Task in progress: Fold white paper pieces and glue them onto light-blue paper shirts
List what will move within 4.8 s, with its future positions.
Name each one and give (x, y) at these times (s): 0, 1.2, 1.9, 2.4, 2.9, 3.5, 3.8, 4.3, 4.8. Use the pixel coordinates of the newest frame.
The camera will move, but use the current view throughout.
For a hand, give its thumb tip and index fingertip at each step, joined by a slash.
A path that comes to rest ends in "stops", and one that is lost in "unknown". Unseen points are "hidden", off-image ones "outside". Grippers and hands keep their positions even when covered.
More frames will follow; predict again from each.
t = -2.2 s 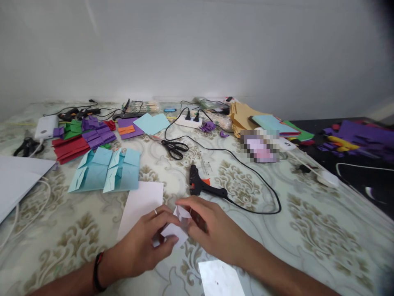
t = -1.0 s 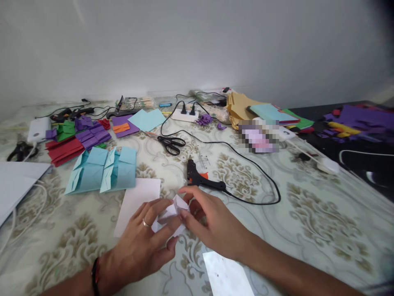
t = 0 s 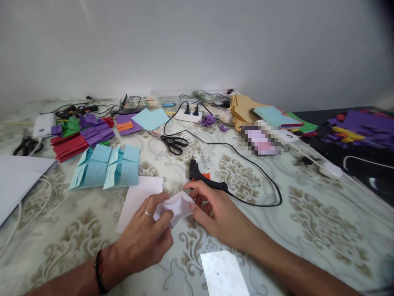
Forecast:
small folded white paper: (174, 208) (186, 221) (179, 222) (175, 226) (169, 230) (168, 228) (169, 215) stops
left hand: (163, 222)/(172, 219) (171, 235)/(178, 221) (176, 229)/(173, 213) (176, 228)/(166, 235) (162, 235)/(154, 236) (168, 229)/(161, 234) (170, 214)/(167, 223) (171, 217)/(166, 224) (172, 218)/(165, 225)
right hand: (189, 206)/(182, 192) (185, 215)/(189, 212) (178, 220)/(186, 224) (176, 229)/(191, 239) unknown

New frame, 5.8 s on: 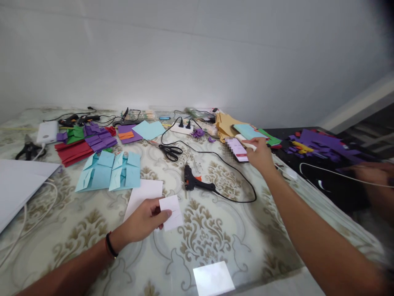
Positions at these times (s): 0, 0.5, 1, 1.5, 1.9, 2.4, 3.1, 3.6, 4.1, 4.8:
small folded white paper: (171, 212) (171, 206) (168, 212) (168, 208) (168, 212) (171, 210) (168, 218) (174, 201) (185, 189) (162, 216)
light-blue paper shirt: (126, 171) (126, 171) (126, 171) (126, 171) (126, 171) (126, 171) (126, 172) (133, 174) (142, 198) (146, 209)
left hand: (174, 212)/(167, 219) (172, 205)/(167, 217) (173, 207)/(172, 214) (172, 203)/(170, 210) (173, 209)/(168, 216) (155, 186)/(156, 171) (125, 179)/(133, 150) (130, 170)/(138, 149) (138, 179)/(145, 159) (144, 221)/(153, 203)
right hand: (246, 148)/(245, 139) (183, 189)/(182, 198) (171, 212)/(183, 218) (173, 207)/(182, 214) (171, 212)/(184, 219) (176, 206)/(188, 218) (173, 216)/(179, 218) (180, 200)/(181, 199) (193, 188)/(192, 181) (165, 213)/(164, 208)

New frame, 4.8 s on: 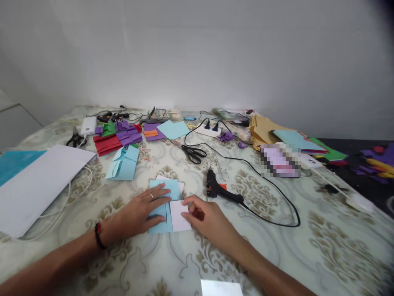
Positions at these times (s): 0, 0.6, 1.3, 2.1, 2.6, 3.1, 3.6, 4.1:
small folded white paper: (180, 215) (177, 220) (178, 221) (162, 197) (155, 174) stops
black hot glue gun: (220, 188) (220, 188) (220, 188) (224, 190) (233, 191) (206, 213) (200, 216) (202, 217)
left hand: (161, 216)/(172, 201) (168, 218)/(174, 206) (170, 225)/(178, 210) (155, 201)/(159, 182) (160, 222)/(171, 211) (157, 220)/(168, 215) stops
right hand: (183, 213)/(182, 208) (180, 221)/(177, 210) (181, 226)/(177, 213) (221, 194)/(221, 188) (219, 191)/(221, 194) (191, 211)/(194, 214) (189, 215)/(194, 219) (190, 214)/(197, 219)

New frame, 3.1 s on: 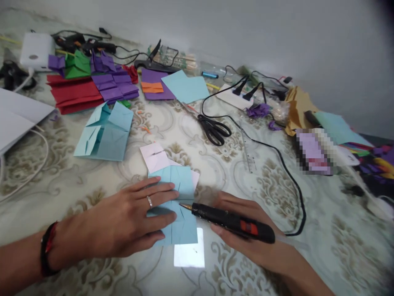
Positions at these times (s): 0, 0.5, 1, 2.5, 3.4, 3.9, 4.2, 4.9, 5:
light-blue paper shirt: (172, 205) (172, 205) (172, 204) (174, 200) (172, 197) (172, 196) (171, 197) stops
black hot glue gun: (233, 222) (222, 226) (225, 227) (243, 223) (247, 229) (246, 238) (254, 239) (223, 214) (223, 215)
left hand: (157, 227)/(174, 219) (160, 229)/(174, 220) (159, 230)/(174, 220) (160, 238)/(176, 214) (157, 230)/(175, 210) stops
right hand: (211, 219)/(214, 221) (206, 224)/(216, 234) (208, 223)/(221, 234) (221, 220)/(233, 230) (227, 228)/(243, 242) (233, 236)/(254, 248) (234, 250)/(250, 252) (205, 213)/(222, 227) (206, 213)/(221, 226)

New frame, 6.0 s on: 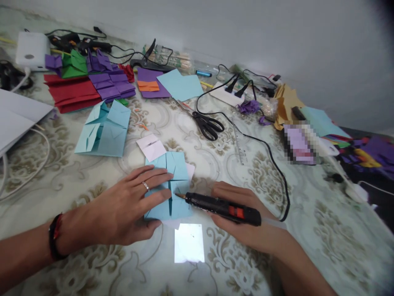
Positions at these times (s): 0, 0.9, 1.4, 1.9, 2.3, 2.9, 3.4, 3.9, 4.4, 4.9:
black hot glue gun: (222, 208) (224, 226) (224, 223) (225, 225) (234, 225) (238, 221) (243, 219) (227, 205) (223, 205) (224, 211)
right hand: (208, 209)/(215, 215) (215, 227)/(232, 234) (212, 225)/(230, 234) (213, 226)/(230, 237) (230, 223)/(241, 238) (235, 223)/(248, 239) (224, 220)/(245, 228) (213, 205)/(228, 216) (212, 206)/(230, 217) (214, 211)/(232, 222)

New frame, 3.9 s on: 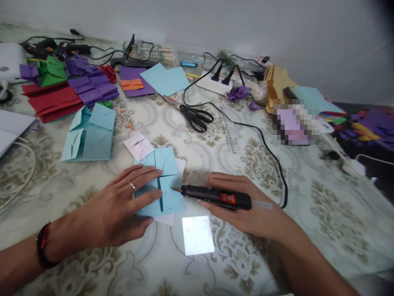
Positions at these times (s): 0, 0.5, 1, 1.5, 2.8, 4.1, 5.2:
black hot glue gun: (215, 197) (212, 197) (213, 203) (219, 200) (213, 199) (241, 156) (323, 170)
left hand: (146, 210)/(162, 196) (147, 210)/(162, 196) (148, 211)/(162, 196) (147, 210)/(162, 196) (147, 210)/(162, 196) (148, 218)/(159, 193) (136, 153)/(135, 138)
right hand: (203, 198)/(217, 207) (202, 199)/(219, 208) (204, 204)/(221, 213) (213, 203)/(224, 212) (205, 200)/(217, 209) (223, 165)/(232, 162) (246, 158)/(238, 161)

